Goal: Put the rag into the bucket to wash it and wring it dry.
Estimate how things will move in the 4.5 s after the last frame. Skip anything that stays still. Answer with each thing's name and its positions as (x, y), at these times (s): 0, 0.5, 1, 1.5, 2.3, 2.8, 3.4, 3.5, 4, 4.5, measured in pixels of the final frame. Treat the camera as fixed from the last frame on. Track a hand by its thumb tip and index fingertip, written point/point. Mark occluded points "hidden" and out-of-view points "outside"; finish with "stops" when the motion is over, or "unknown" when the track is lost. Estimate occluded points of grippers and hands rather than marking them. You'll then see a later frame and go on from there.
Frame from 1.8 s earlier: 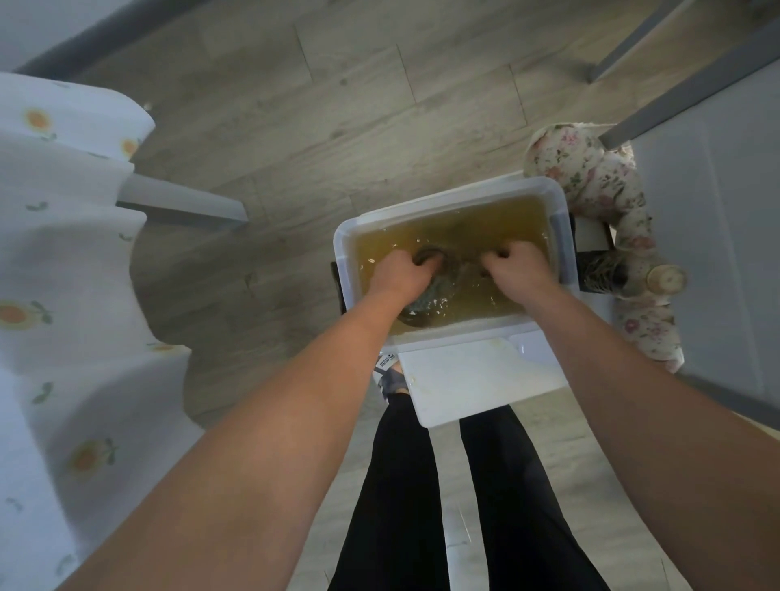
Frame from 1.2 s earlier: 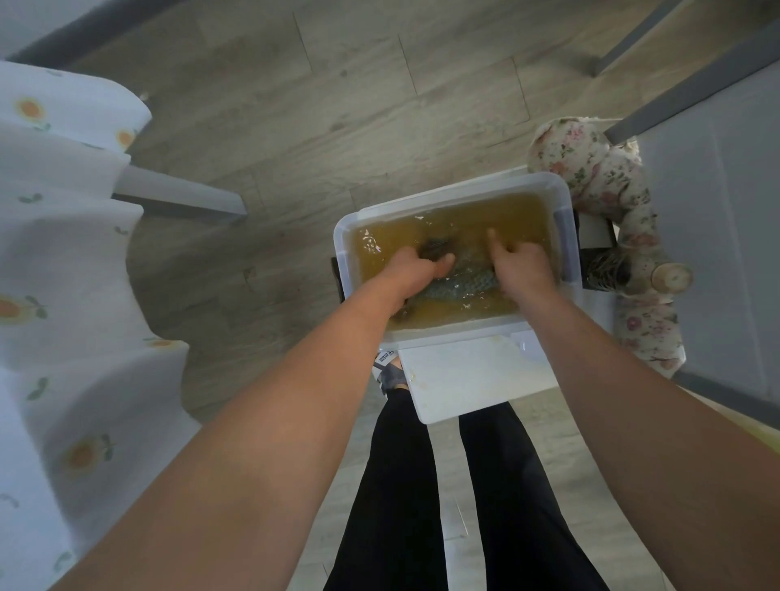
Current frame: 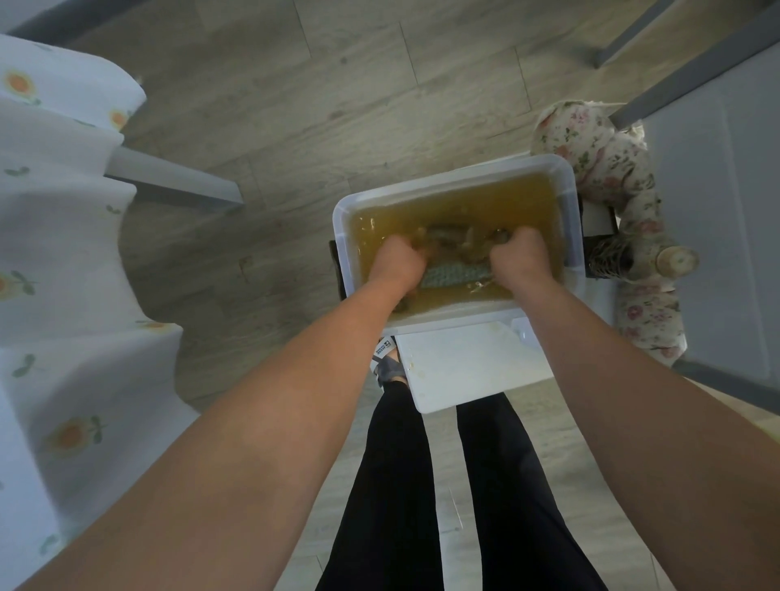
green textured cleaning rag: (456, 258) (454, 254) (444, 264) (386, 257) (449, 249) (464, 226) (485, 232) (490, 223) (461, 209) (452, 225)
left hand: (428, 245)/(424, 262) (434, 261)/(425, 267) (427, 242)/(441, 251) (430, 215)/(464, 235) (462, 217)/(477, 218) (456, 210)/(480, 228) (514, 213)/(479, 163) (524, 204)/(455, 140) (378, 192)/(428, 216) (431, 271)/(412, 222)
right hand: (500, 250)/(497, 250) (496, 230)/(492, 240) (458, 233)/(446, 226) (398, 247)/(411, 267) (523, 199)/(493, 187) (475, 217)/(443, 212) (546, 208)/(464, 191) (547, 205)/(471, 194) (478, 156)/(458, 226) (460, 199)/(459, 232)

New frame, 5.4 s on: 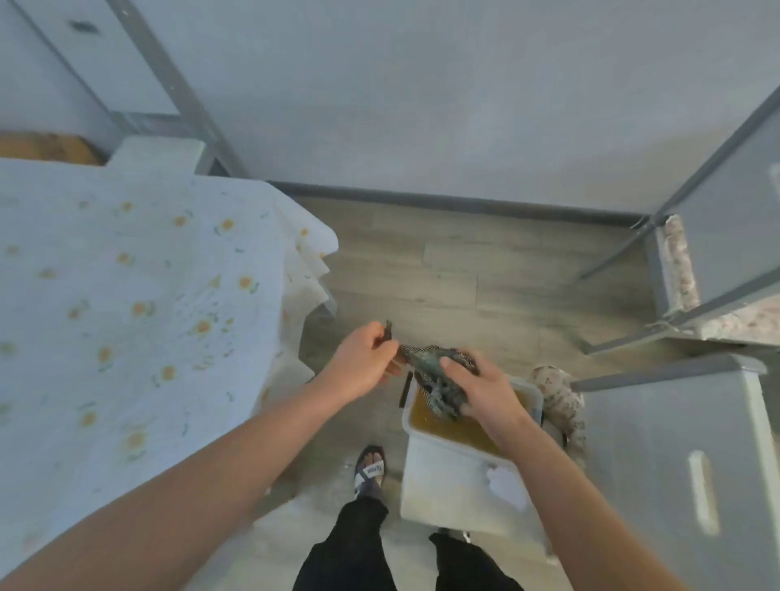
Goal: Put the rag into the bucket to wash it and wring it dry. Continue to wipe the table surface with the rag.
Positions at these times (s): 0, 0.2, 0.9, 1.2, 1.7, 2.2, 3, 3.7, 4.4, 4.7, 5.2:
green textured cleaning rag: (439, 375) (394, 386) (215, 529) (66, 537) outside outside outside outside outside outside outside
left hand: (396, 340)/(396, 351) (341, 344)/(351, 353) (61, 491)/(47, 566) outside outside outside outside outside outside outside outside
right hand: (438, 361)/(442, 358) (416, 395)/(412, 373) (328, 456)/(287, 474) (193, 467)/(176, 461) outside outside outside outside outside outside outside/(34, 548)

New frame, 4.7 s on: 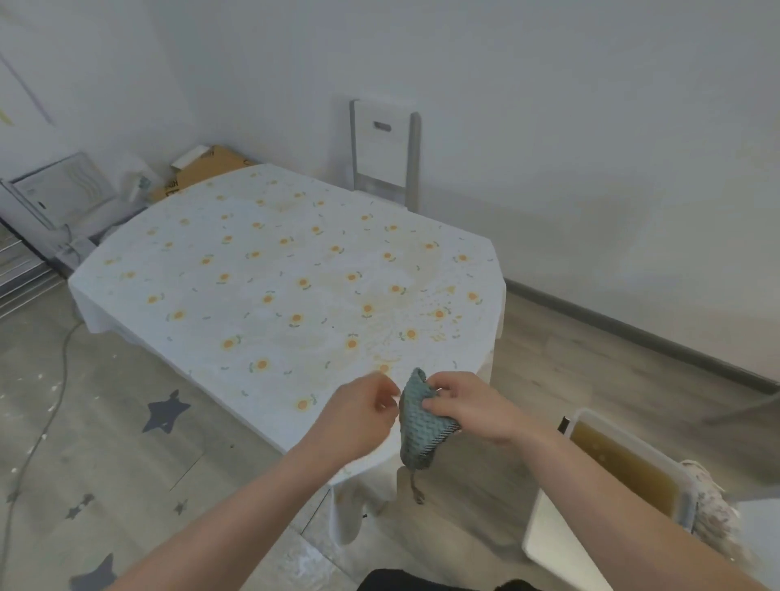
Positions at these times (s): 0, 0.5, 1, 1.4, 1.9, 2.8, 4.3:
green textured cleaning rag: (422, 420) (441, 380) (491, 272) (483, 291) (471, 280) (473, 234) (448, 233)
left hand: (393, 405)/(399, 391) (426, 348)/(417, 356) (412, 300)/(410, 277) (404, 295)/(410, 260) (402, 295)/(410, 258) (402, 296)/(408, 256) (402, 292)/(401, 255)
right hand: (422, 404)/(419, 404) (446, 362)/(437, 367) (486, 285)/(493, 295) (467, 308)/(464, 295) (452, 303)/(453, 285) (454, 242)/(461, 235) (432, 247)/(435, 240)

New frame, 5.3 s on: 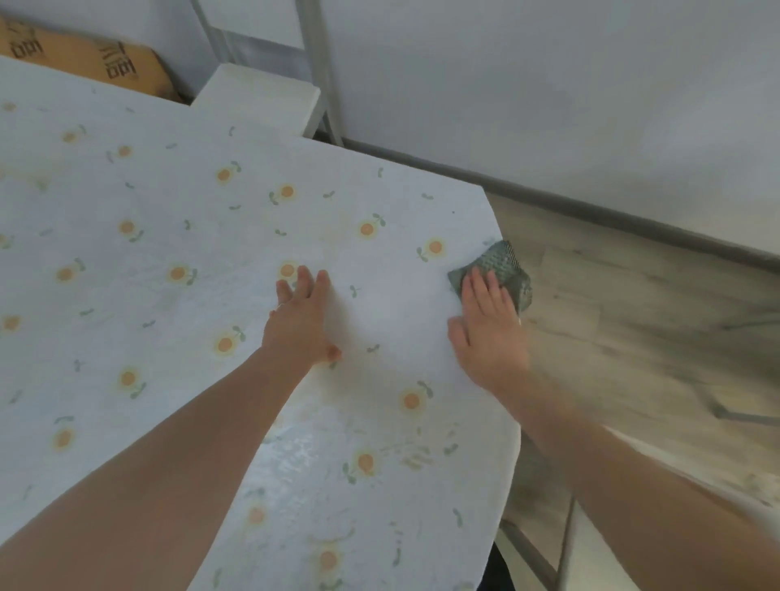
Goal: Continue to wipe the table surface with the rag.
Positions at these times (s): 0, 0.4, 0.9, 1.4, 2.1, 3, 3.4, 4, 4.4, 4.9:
green textured cleaning rag: (494, 273) (388, 380) (315, 431) (317, 393) (420, 321) (428, 475) (499, 418) (461, 519) outside outside
left hand: (335, 351)/(320, 271) (264, 449)/(278, 356) (255, 451)/(270, 362) (260, 450)/(269, 357) (259, 453)/(268, 353) (264, 455)/(268, 346) (258, 451)/(273, 346) (233, 471)/(269, 396) (149, 578)/(198, 475) (142, 575)/(200, 477)
right hand: (460, 315)/(475, 276) (372, 423)/(373, 406) (291, 501)/(287, 455) (285, 461)/(285, 407) (403, 361)/(400, 323) (393, 555)/(400, 484) (462, 468)/(483, 416) (409, 569)/(439, 510) outside outside

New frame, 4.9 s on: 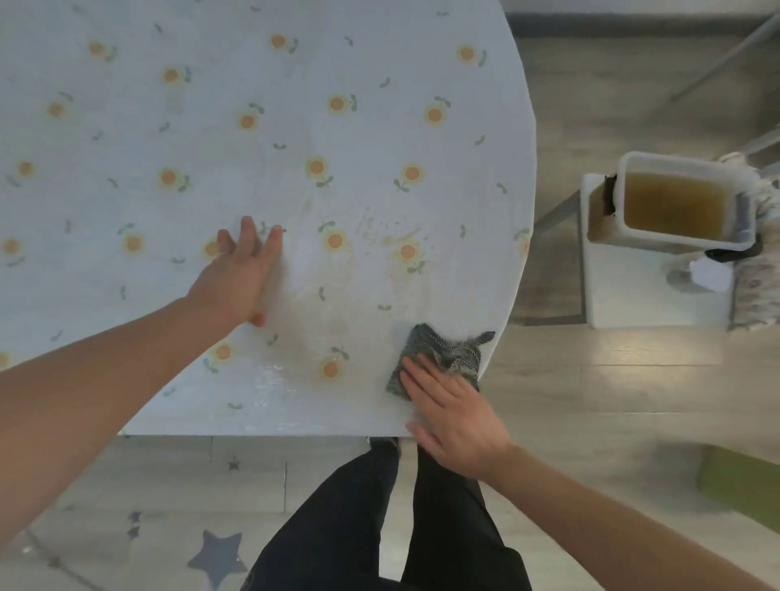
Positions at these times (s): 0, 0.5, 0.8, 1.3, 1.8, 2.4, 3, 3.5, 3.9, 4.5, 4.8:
green textured cleaning rag: (439, 359) (449, 342) (435, 366) (389, 383) (381, 332) (364, 260) (351, 239) (361, 292) (381, 369) (352, 288) (284, 333)
left hand: (256, 324)/(275, 228) (256, 323)/(273, 229) (255, 323)/(273, 228) (256, 324)/(274, 226) (262, 324)/(271, 210) (261, 324)/(272, 213) (267, 295)/(252, 229) (248, 276)/(245, 231) (231, 269)/(233, 230) (226, 268)/(226, 230) (229, 268)/(225, 223)
right hand: (411, 416)/(406, 372) (437, 347)/(438, 359) (432, 369)/(443, 378) (375, 382)/(392, 391) (364, 332)/(378, 345) (350, 275)/(361, 285) (316, 244)/(341, 256) (344, 288)/(361, 306) (353, 372)/(374, 385) (334, 289)/(357, 295) (267, 363)/(271, 368)

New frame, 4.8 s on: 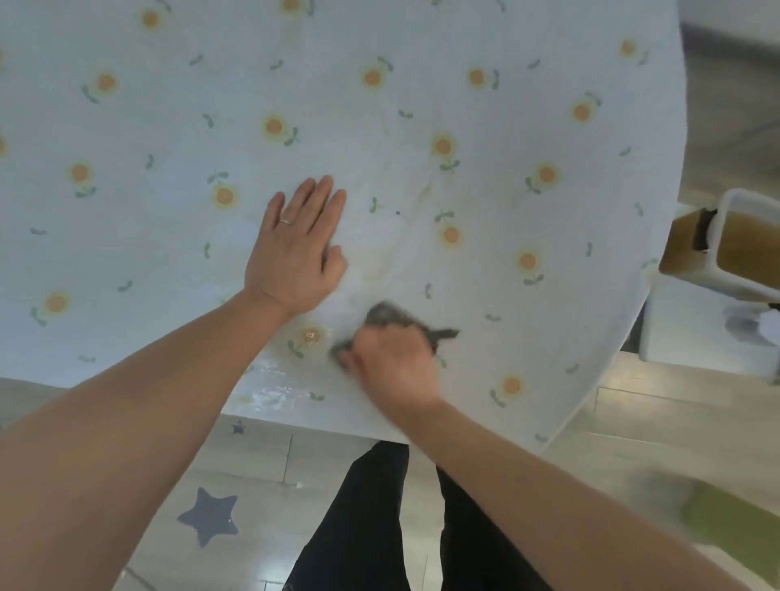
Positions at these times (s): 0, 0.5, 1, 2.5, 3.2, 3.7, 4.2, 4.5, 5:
green textured cleaning rag: (384, 327) (441, 190) (464, 126) (388, 112) (382, 61) outside outside outside outside
left hand: (332, 243)/(333, 191) (329, 241)/(331, 194) (326, 237)/(330, 194) (337, 103)/(335, 56) (326, 55)/(330, 14) (325, 54)/(330, 13) (324, 55)/(330, 17) (326, 58)/(332, 28) (324, 56)/(330, 25)
right hand: (356, 354)/(373, 365) (402, 191)/(424, 211) (445, 119)/(454, 139) (363, 123)/(365, 134) (346, 83)/(358, 99) outside outside (372, 7)/(383, 30) outside

